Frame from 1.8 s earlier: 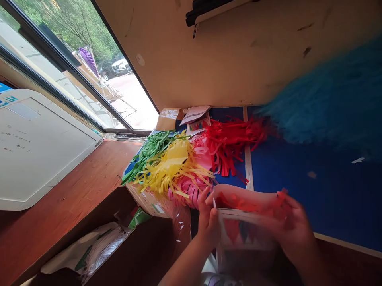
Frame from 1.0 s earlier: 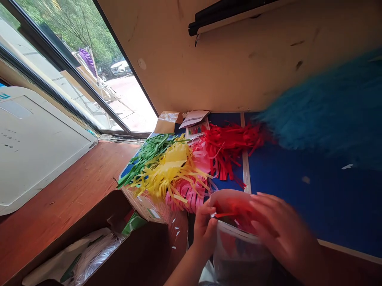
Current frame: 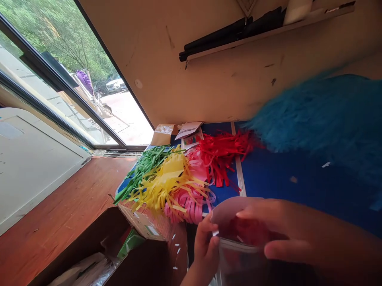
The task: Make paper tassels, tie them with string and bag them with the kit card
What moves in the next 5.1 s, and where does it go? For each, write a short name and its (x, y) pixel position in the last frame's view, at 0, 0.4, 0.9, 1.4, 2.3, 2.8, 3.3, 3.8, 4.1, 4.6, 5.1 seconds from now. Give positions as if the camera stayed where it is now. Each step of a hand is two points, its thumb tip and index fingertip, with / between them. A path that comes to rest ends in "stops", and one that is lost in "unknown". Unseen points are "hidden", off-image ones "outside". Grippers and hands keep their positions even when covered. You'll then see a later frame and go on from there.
clear plastic bag with kit card: (240, 250) (240, 244) (251, 250) (252, 247) (253, 248) (255, 245) (252, 247) (252, 248) (255, 248) (260, 241) (259, 244)
red paper tassel: (249, 233) (244, 222) (254, 230) (256, 227) (256, 227) (258, 223) (254, 225) (253, 229) (257, 227) (259, 214) (262, 217)
left hand: (213, 237)/(216, 230) (214, 230)/(217, 228) (215, 221)/(217, 219) (219, 220)/(215, 206) (220, 218)/(222, 207) (224, 215)/(227, 208) (221, 214)/(222, 214) (224, 222)/(222, 217) (226, 217)/(223, 215) (244, 220)/(238, 203) (242, 215)/(234, 198)
right hand: (265, 248)/(251, 216) (260, 222)/(254, 212) (271, 232)/(269, 216) (274, 218)/(274, 221) (272, 213)/(267, 201) (258, 206)/(254, 203) (260, 209)/(256, 216) (270, 224)/(264, 204) (280, 228)/(280, 215) (276, 209)/(278, 213) (276, 212)/(279, 215)

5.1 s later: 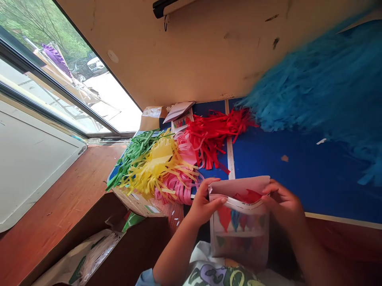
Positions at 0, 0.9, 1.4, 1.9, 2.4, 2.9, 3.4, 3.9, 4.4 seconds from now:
clear plastic bag with kit card: (240, 223) (239, 226) (238, 223) (239, 224) (240, 226) (240, 227) (239, 229) (238, 231) (241, 234)
red paper tassel: (246, 198) (243, 203) (242, 202) (243, 204) (243, 210) (241, 211) (241, 212) (238, 213) (242, 216)
left hand: (225, 198)/(219, 180) (222, 204)/(216, 201) (220, 201)/(216, 200) (221, 203)/(216, 203) (219, 205)/(215, 206) (215, 199)/(219, 189) (235, 209)/(242, 202) (231, 203)/(241, 205) (229, 208)/(235, 207)
right hand: (260, 193)/(264, 195) (257, 198)/(257, 184) (260, 199)/(272, 191) (260, 203)/(260, 195) (266, 205)/(265, 208) (261, 198)/(256, 196) (262, 200)/(257, 200) (245, 199)/(241, 204) (250, 197)/(249, 208)

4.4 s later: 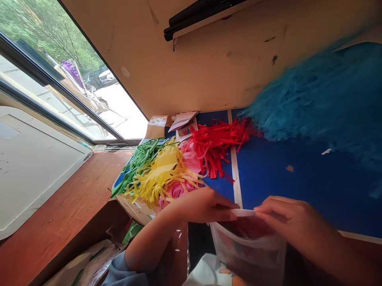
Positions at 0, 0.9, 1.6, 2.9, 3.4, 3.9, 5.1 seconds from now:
clear plastic bag with kit card: (249, 246) (250, 246) (251, 250) (242, 241) (240, 242) (241, 244) (245, 253)
red paper tassel: (249, 228) (249, 224) (252, 238) (242, 209) (241, 213) (239, 218) hidden
left hand: (236, 218)/(241, 218) (226, 209)/(232, 206) (223, 231)/(224, 219) (221, 211)/(215, 201) (206, 209)/(212, 207) (207, 214)/(212, 212) (226, 260)/(217, 214)
right hand: (257, 208)/(256, 220) (269, 209)/(263, 214) (276, 233)/(269, 212) (259, 207)/(263, 213) (258, 206)/(260, 199) (263, 205)/(260, 204) (270, 232)/(268, 228)

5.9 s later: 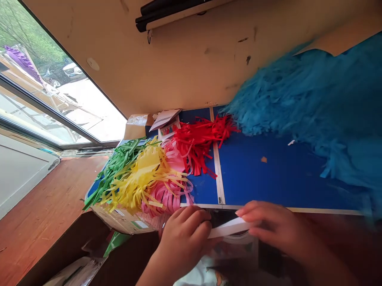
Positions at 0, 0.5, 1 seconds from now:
clear plastic bag with kit card: (233, 248) (236, 244) (229, 241)
left hand: (222, 234)/(211, 229) (228, 243)/(220, 214) (210, 224)/(214, 214)
right hand: (246, 228)/(242, 222) (247, 227)/(239, 204) (246, 230)/(242, 224)

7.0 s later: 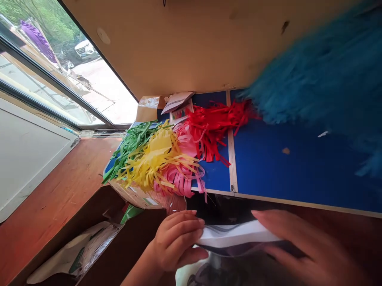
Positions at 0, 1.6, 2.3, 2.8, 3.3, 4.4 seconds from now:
clear plastic bag with kit card: (236, 242) (239, 234) (232, 240) (241, 252) (244, 256) (240, 262)
red paper tassel: hidden (239, 224) (228, 227) hidden hidden hidden
left hand: (204, 257)/(205, 236) (223, 206)/(227, 206) (222, 213)/(227, 216) (217, 241)/(226, 223) (222, 238)/(233, 231) (216, 235)/(219, 250)
right hand: (269, 242)/(257, 221) (250, 196)/(253, 207) (250, 203)/(244, 218) (254, 231)/(245, 221) (250, 237)/(249, 240) (247, 230)/(253, 245)

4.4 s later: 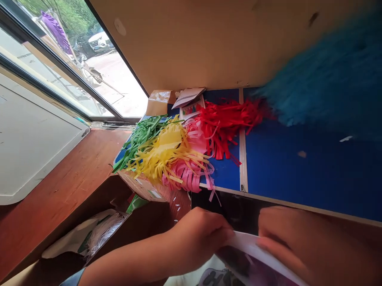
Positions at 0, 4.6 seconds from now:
left hand: (229, 231)/(230, 246) (243, 249)/(244, 230)

